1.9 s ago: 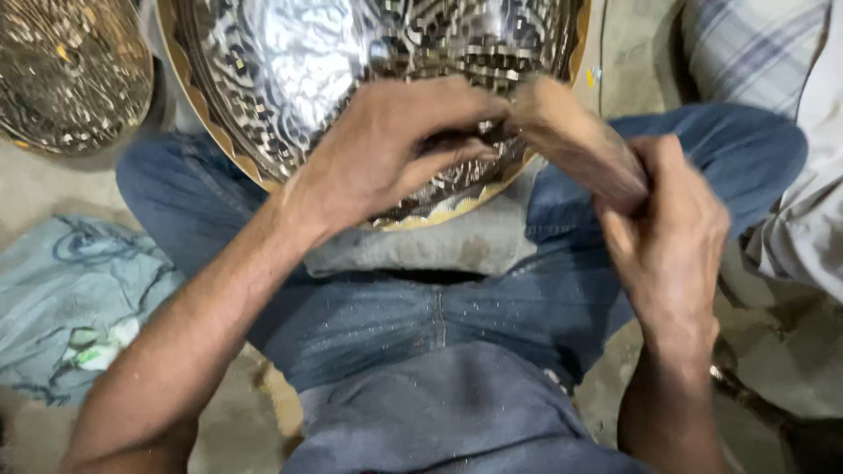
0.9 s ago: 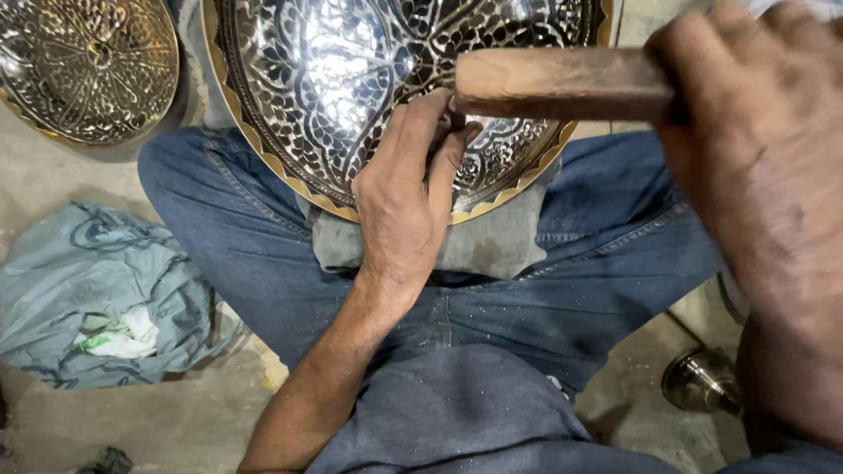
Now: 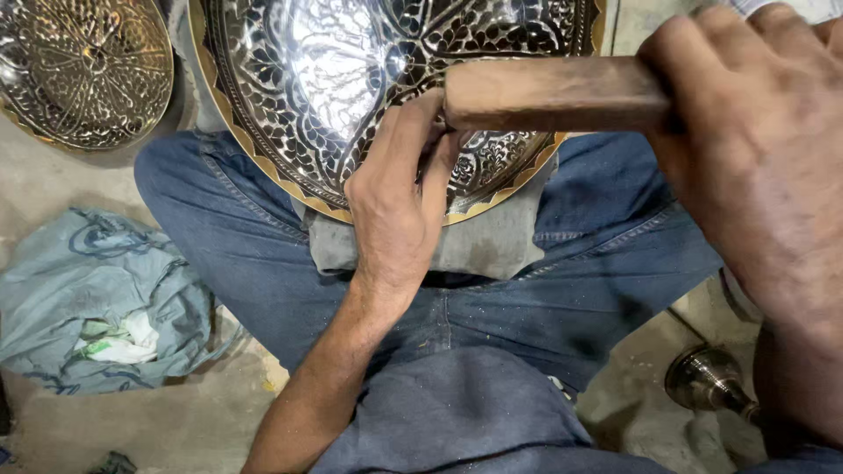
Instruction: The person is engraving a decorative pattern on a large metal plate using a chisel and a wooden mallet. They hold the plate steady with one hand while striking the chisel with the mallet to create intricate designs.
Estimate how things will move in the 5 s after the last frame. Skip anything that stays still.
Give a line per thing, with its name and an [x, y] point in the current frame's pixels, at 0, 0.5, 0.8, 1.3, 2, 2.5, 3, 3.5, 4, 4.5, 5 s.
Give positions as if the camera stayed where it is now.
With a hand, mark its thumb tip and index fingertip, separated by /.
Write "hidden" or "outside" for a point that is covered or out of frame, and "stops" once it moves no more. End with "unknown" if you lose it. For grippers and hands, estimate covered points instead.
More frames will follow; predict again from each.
wooden mallet stick: [564, 95] [609, 62] [565, 100] [595, 76] [580, 93] [562, 111] [554, 98] [579, 39] [548, 65] [456, 294] [415, 294]
small metal chisel: [441, 121] [452, 115] [446, 119] [453, 113] [457, 114] [445, 124] [433, 120] [441, 109] [444, 115] [283, 165] [276, 172]
large engraved metal plate: [398, 63] [398, 63] [398, 63] [398, 63] [398, 63] [398, 63] [398, 63] [398, 63] [398, 63] [417, 62] [419, 58]
left hand: [453, 133]/[443, 92] [454, 134]/[445, 100] [454, 136]/[442, 101] [464, 140]/[452, 99] [457, 136]/[453, 98] [454, 136]/[446, 98] [441, 128]/[439, 95] [451, 130]/[433, 95] [453, 132]/[438, 108] [319, 163]/[280, 155] [302, 165]/[270, 162]
right hand: [653, 116]/[685, 81] [649, 127]/[677, 85] [648, 125]/[680, 86] [622, 118]/[668, 82] [641, 138]/[678, 91] [643, 124]/[676, 91] [653, 122]/[678, 83] [626, 89]/[653, 37] [639, 97]/[649, 52] [496, 327]/[504, 270] [447, 328]/[458, 278]

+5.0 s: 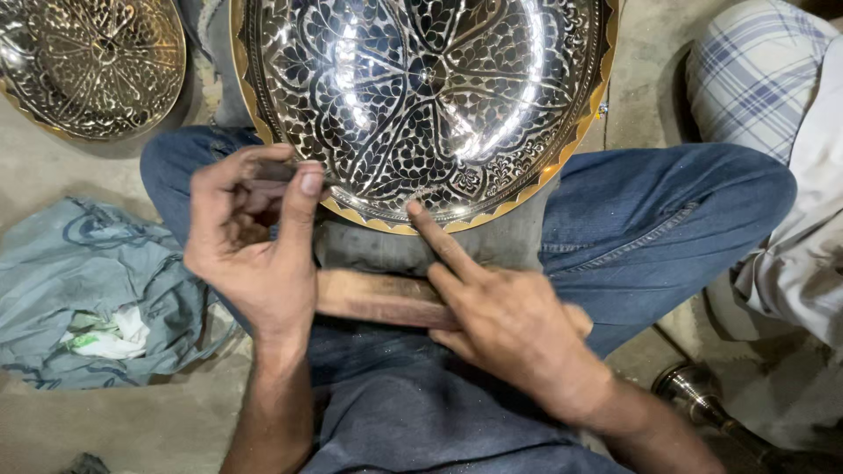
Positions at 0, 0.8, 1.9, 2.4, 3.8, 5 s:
wooden mallet stick: [408, 302] [580, 129] [588, 69] [574, 119] [616, 69] [571, 126]
small metal chisel: [279, 172] [461, 151] [463, 143] [462, 147] [465, 144] [461, 154]
left hand: [305, 168]/[273, 163] [474, 174]/[460, 133] [474, 166]/[460, 135] stops
right hand: [438, 337]/[452, 287] [613, 181]/[634, 135] [638, 133]/[651, 87] [634, 144]/[651, 96] [640, 141]/[647, 91] [638, 154]/[637, 89]

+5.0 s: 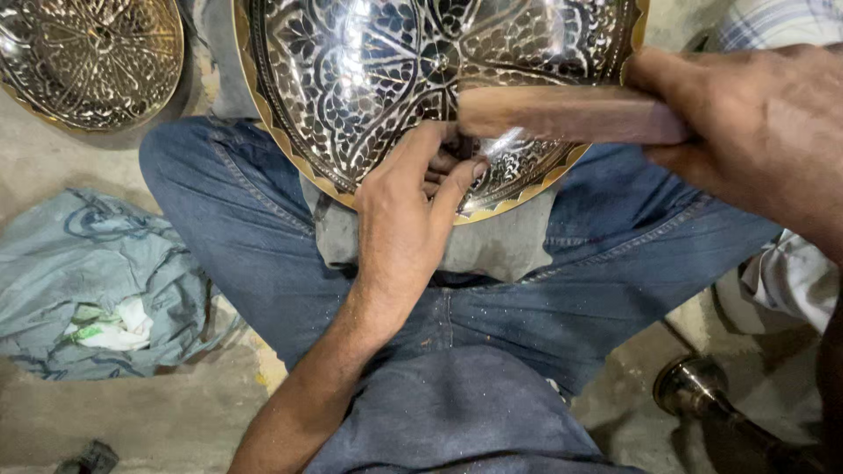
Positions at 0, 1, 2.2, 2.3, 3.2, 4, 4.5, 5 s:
wooden mallet stick: [580, 115] [598, 81] [572, 168] [570, 168] [564, 132] [573, 123] [597, 68] [567, 125]
small metal chisel: [466, 144] [469, 139] [424, 128] [436, 128] [458, 139] [459, 142] [461, 135] [461, 144]
left hand: [477, 161]/[462, 130] [485, 164]/[463, 137] [438, 147]/[422, 115] [450, 149]/[436, 114] [469, 165]/[461, 127] [473, 159]/[459, 129] [472, 161]/[457, 122] [468, 160]/[457, 118]
right hand: [649, 143]/[649, 76] [651, 153]/[675, 115] [600, 229]/[622, 182] [597, 227]/[616, 175] [619, 179]/[650, 144] [638, 153]/[664, 104] [635, 149]/[661, 109] [631, 155]/[658, 112]

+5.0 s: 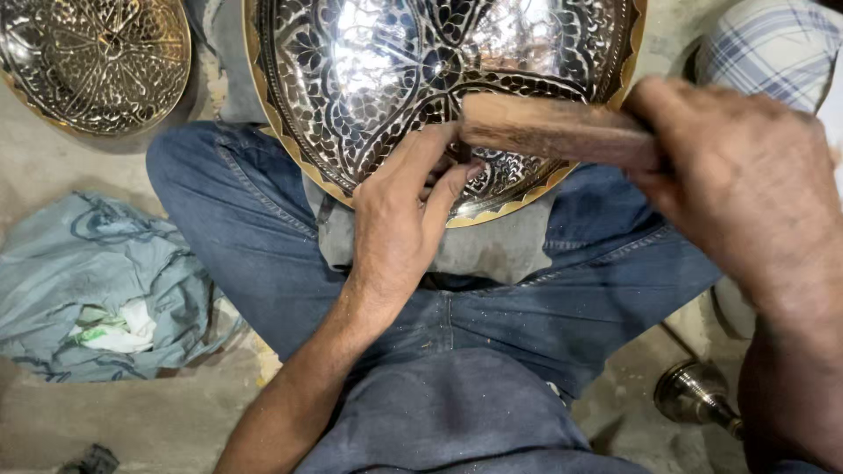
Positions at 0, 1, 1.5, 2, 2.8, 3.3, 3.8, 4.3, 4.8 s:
wooden mallet stick: [566, 132] [568, 131] [590, 97] [588, 88] [547, 133] [510, 115] [516, 68] [549, 129] [555, 140]
small metal chisel: [462, 150] [462, 152] [467, 146] [460, 143] [436, 159] [426, 165] [432, 154] [445, 157] [456, 147]
left hand: [469, 166]/[458, 125] [472, 166]/[458, 125] [476, 172]/[461, 133] [470, 167]/[455, 130] [450, 180]/[427, 159] [456, 174]/[416, 159] [459, 172]/[423, 168] [467, 165]/[451, 129] [461, 168]/[452, 126]
right hand: [630, 161]/[657, 120] [632, 162]/[653, 120] [630, 165]/[651, 114] [638, 150]/[663, 102] [616, 95]/[631, 64] [581, 97]/[601, 59] [568, 111]/[571, 52] [614, 159]/[635, 113] [607, 190]/[635, 150]

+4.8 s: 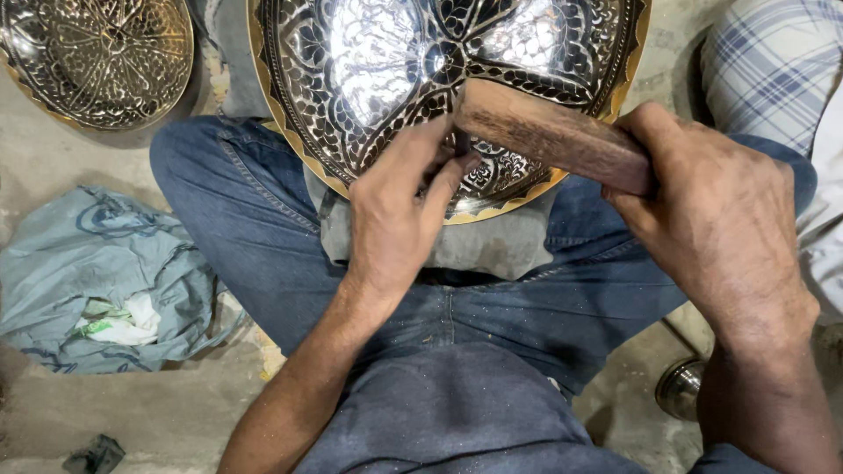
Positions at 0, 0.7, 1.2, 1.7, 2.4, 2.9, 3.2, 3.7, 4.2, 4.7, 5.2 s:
wooden mallet stick: [558, 136] [566, 133] [568, 127] [595, 88] [563, 132] [594, 84] [595, 82] [555, 128] [549, 116] [548, 136] [542, 145]
small metal chisel: [458, 142] [455, 141] [454, 141] [458, 136] [457, 140] [459, 135] [454, 141] [441, 153] [436, 150] [428, 147] [444, 146]
left hand: [463, 164]/[455, 121] [462, 161]/[450, 118] [460, 160]/[447, 121] [458, 160]/[448, 116] [457, 160]/[447, 117] [462, 162]/[449, 119] [463, 163]/[443, 124] [457, 171]/[436, 140] [459, 163]/[431, 140] [447, 156]/[430, 129] [453, 164]/[443, 125]
right hand: [610, 186]/[639, 145] [634, 147]/[662, 119] [632, 165]/[663, 129] [624, 165]/[666, 123] [630, 156]/[660, 115] [629, 155]/[661, 110] [638, 143]/[670, 92] [629, 140]/[654, 90] [620, 131]/[633, 75] [628, 168]/[656, 124] [596, 186]/[627, 150]

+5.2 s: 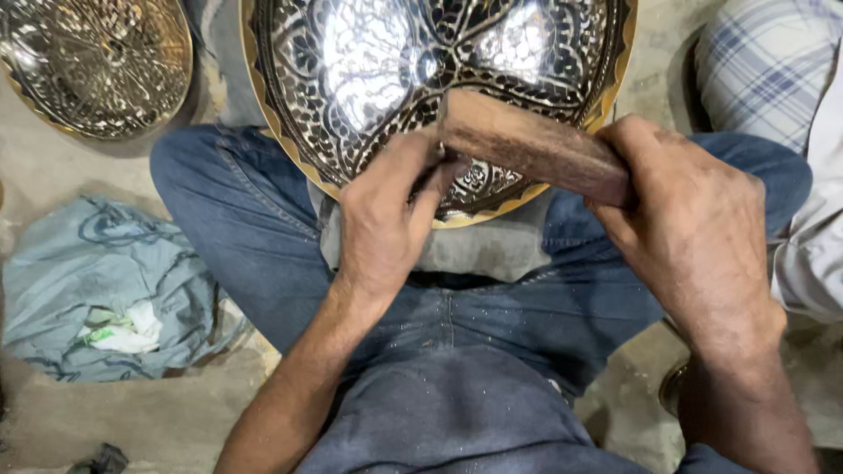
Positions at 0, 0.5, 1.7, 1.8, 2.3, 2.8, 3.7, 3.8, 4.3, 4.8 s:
wooden mallet stick: [537, 147] [545, 146] [548, 143] [559, 128] [561, 121] [554, 144] [557, 102] [546, 142] [552, 65] [584, 58]
left hand: [450, 168]/[439, 129] [445, 161]/[435, 118] [451, 163]/[435, 119] [451, 164]/[437, 120] [449, 165]/[436, 119] [449, 164]/[440, 115] [449, 167]/[437, 129] [445, 167]/[434, 133] [445, 163]/[424, 141] [451, 166]/[424, 143]
right hand: [593, 188]/[622, 151] [621, 175]/[646, 137] [604, 167]/[647, 132] [604, 159]/[648, 141] [602, 168]/[643, 141] [616, 171]/[653, 140] [619, 150]/[652, 118] [618, 152]/[648, 121] [610, 125]/[638, 70] [603, 134]/[628, 59]

